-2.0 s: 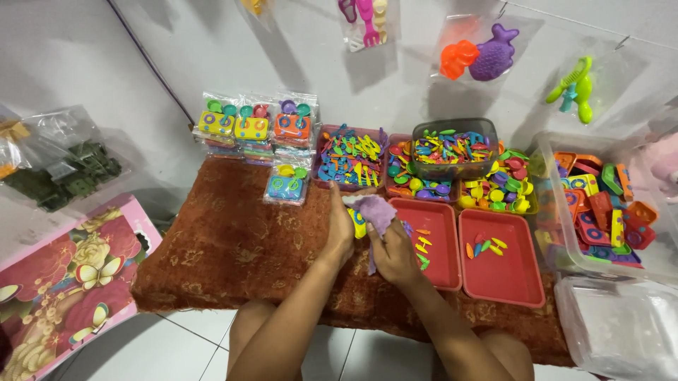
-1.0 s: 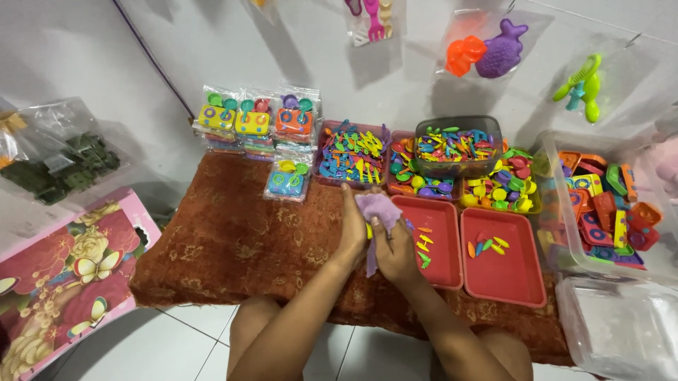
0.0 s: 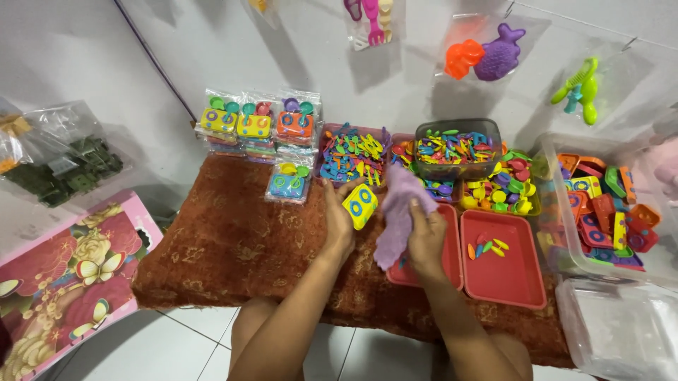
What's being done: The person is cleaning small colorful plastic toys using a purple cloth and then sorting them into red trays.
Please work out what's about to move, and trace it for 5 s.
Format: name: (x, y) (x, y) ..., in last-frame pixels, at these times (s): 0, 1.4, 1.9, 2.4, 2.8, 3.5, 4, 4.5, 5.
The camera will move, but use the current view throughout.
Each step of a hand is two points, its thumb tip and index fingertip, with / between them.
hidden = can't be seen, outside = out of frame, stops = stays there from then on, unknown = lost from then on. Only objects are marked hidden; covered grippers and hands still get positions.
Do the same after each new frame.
yellow toy stove: (360, 205) (346, 207) (382, 215) (378, 213) (375, 213) (383, 206) (371, 215) hidden hidden
purple cloth: (400, 212) (372, 212) (398, 195) (403, 204) (404, 203) (402, 219) (376, 211) (366, 213) (364, 215)
left hand: (321, 180)/(363, 178) (311, 185)/(342, 181) (379, 192)/(385, 194) (395, 212)/(377, 186) (392, 211)/(376, 181) (401, 214)/(385, 180) (363, 190)/(373, 190) (362, 192)/(367, 191) (347, 192)/(359, 199)
right hand: (412, 202)/(403, 206) (363, 228)/(368, 242) (397, 206)/(388, 220) (407, 209)/(399, 223) (409, 208)/(398, 220) (405, 204)/(398, 200) (378, 221)/(374, 196) (364, 237)/(361, 202) (368, 237)/(364, 199)

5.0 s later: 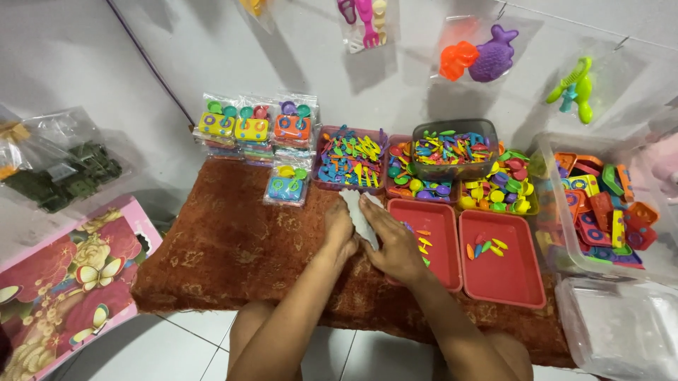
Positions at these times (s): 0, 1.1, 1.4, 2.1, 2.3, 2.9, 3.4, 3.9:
purple cloth: (359, 217) (388, 206) (386, 212) (379, 209) (391, 215) (396, 218) (398, 217) (395, 230)
left hand: (343, 194)/(355, 201) (373, 193)/(385, 190) (372, 200)/(379, 193) (362, 190)/(376, 192) (363, 192)/(373, 187) (376, 200)/(387, 201) stops
right hand: (364, 239)/(359, 201) (387, 217)/(379, 192) (385, 218)/(378, 200) (377, 221)/(368, 203) (392, 206)/(383, 200) (385, 213)/(389, 205) (387, 213)/(389, 208) (393, 211)/(395, 203)

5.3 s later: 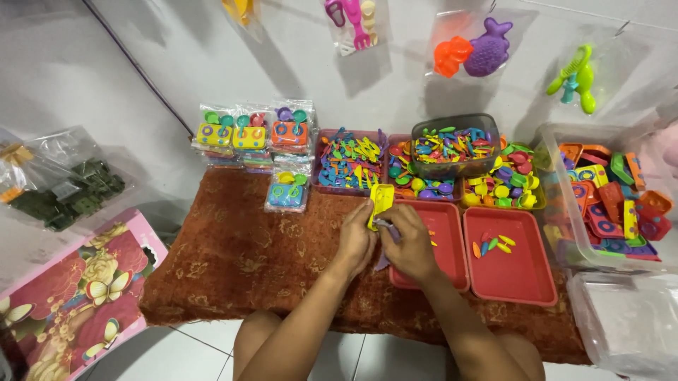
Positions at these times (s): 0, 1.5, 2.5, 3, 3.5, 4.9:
purple cloth: (388, 236) (387, 235) (379, 243) (381, 240) (374, 239) (367, 241)
left hand: (368, 201)/(379, 198) (363, 203)/(376, 207) (369, 201)/(377, 191) (365, 200)/(373, 187) (365, 198)/(371, 184) (361, 196)/(371, 181)
right hand: (381, 227)/(377, 221) (383, 221)/(375, 214) (376, 228)/(370, 223) (375, 228)/(367, 226) (384, 224)/(374, 218) (365, 234)/(356, 229)

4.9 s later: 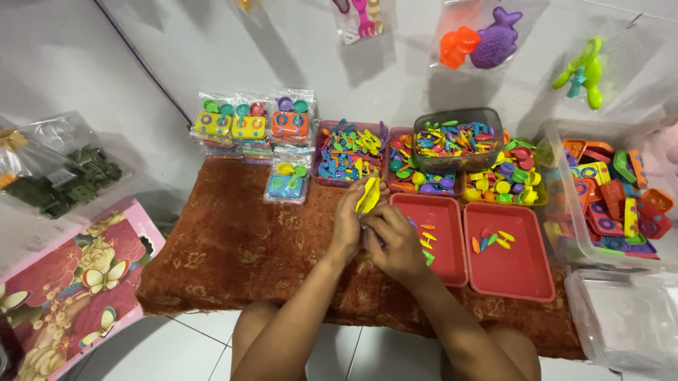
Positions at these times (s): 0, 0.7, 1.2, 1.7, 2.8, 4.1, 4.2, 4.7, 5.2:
yellow toy stove: (369, 198) (369, 203) (366, 199) (377, 207) (387, 214) (390, 209) (390, 208) (389, 213) (387, 214)
purple cloth: (369, 234) (376, 227) (369, 237) (386, 226) (388, 237) (404, 233) (407, 231) stops
left hand: (363, 188)/(373, 173) (362, 196)/(372, 181) (356, 194)/(366, 182) (370, 198)/(380, 185) (387, 199)/(395, 191) (386, 198)/(400, 187) (385, 194)/(397, 197) (389, 188)/(396, 207) (379, 189)/(390, 211)
right hand: (367, 227)/(357, 222) (375, 217)/(371, 211) (367, 227)/(360, 222) (385, 210)/(386, 203) (397, 205)/(402, 202) (399, 209)/(402, 205) (400, 209)/(401, 205) (397, 211)/(397, 207) (402, 199)/(405, 197)

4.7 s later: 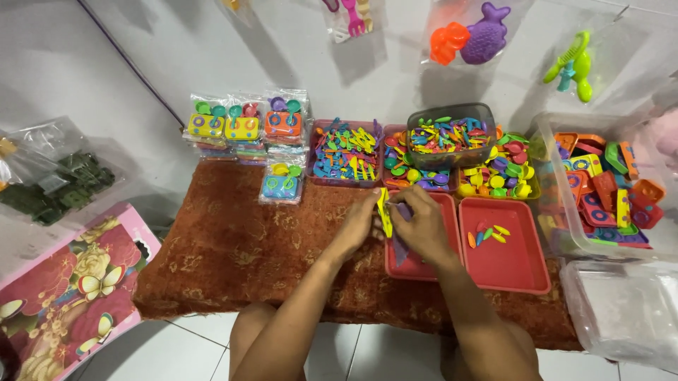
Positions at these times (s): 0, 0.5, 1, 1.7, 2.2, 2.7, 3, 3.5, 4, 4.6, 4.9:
yellow toy stove: (383, 212) (382, 212) (381, 214) (377, 212) (376, 212) (376, 209) (374, 213) (371, 207) (369, 204) (369, 204) (377, 210)
purple cloth: (400, 230) (398, 225) (398, 216) (396, 220) (395, 216) (389, 226) (388, 222) (383, 229) (377, 229) (383, 228) (385, 234)
left hand: (383, 186)/(390, 206) (373, 188)/(385, 210) (377, 194)/(388, 214) (372, 186)/(385, 202) (373, 188)/(386, 203) (369, 200)/(386, 187) (368, 198)/(386, 190) (363, 199)/(379, 184) (357, 200)/(370, 181) (360, 200)/(370, 177) (367, 207)/(376, 182)
right hand: (391, 209)/(392, 205) (396, 197)/(398, 195) (384, 206)/(382, 200) (383, 210)/(380, 206) (382, 214)/(379, 204) (385, 211)/(378, 204) (382, 210)/(376, 204) (378, 210)/(371, 206) (371, 216)/(366, 212) (389, 204)/(388, 199) (383, 206)/(384, 203)

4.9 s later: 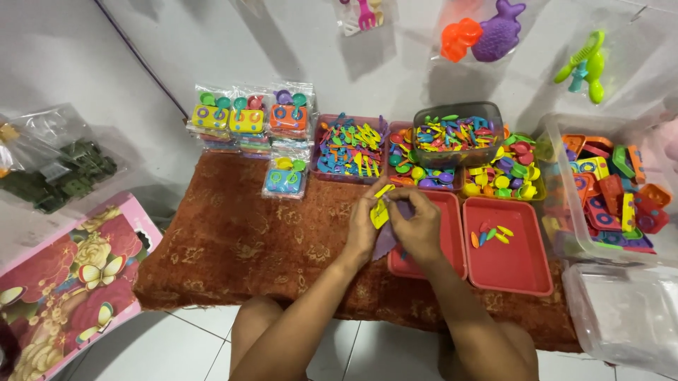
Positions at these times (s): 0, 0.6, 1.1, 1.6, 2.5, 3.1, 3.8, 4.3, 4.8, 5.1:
left hand: (371, 203)/(381, 178) (358, 195)/(367, 172) (364, 200)/(374, 176) (368, 202)/(378, 175) (365, 197)/(384, 182) (365, 198)/(381, 185) (364, 196)/(378, 179) (357, 194)/(372, 175) (355, 197)/(370, 176) (361, 199)/(375, 177)
right hand: (388, 203)/(389, 200) (392, 201)/(395, 198) (384, 206)/(380, 203) (398, 195)/(404, 190) (385, 210)/(380, 210) (375, 215)/(374, 217) (374, 221)/(373, 221) (389, 215)/(388, 212) (374, 222)/(375, 220) (385, 208)/(387, 206)

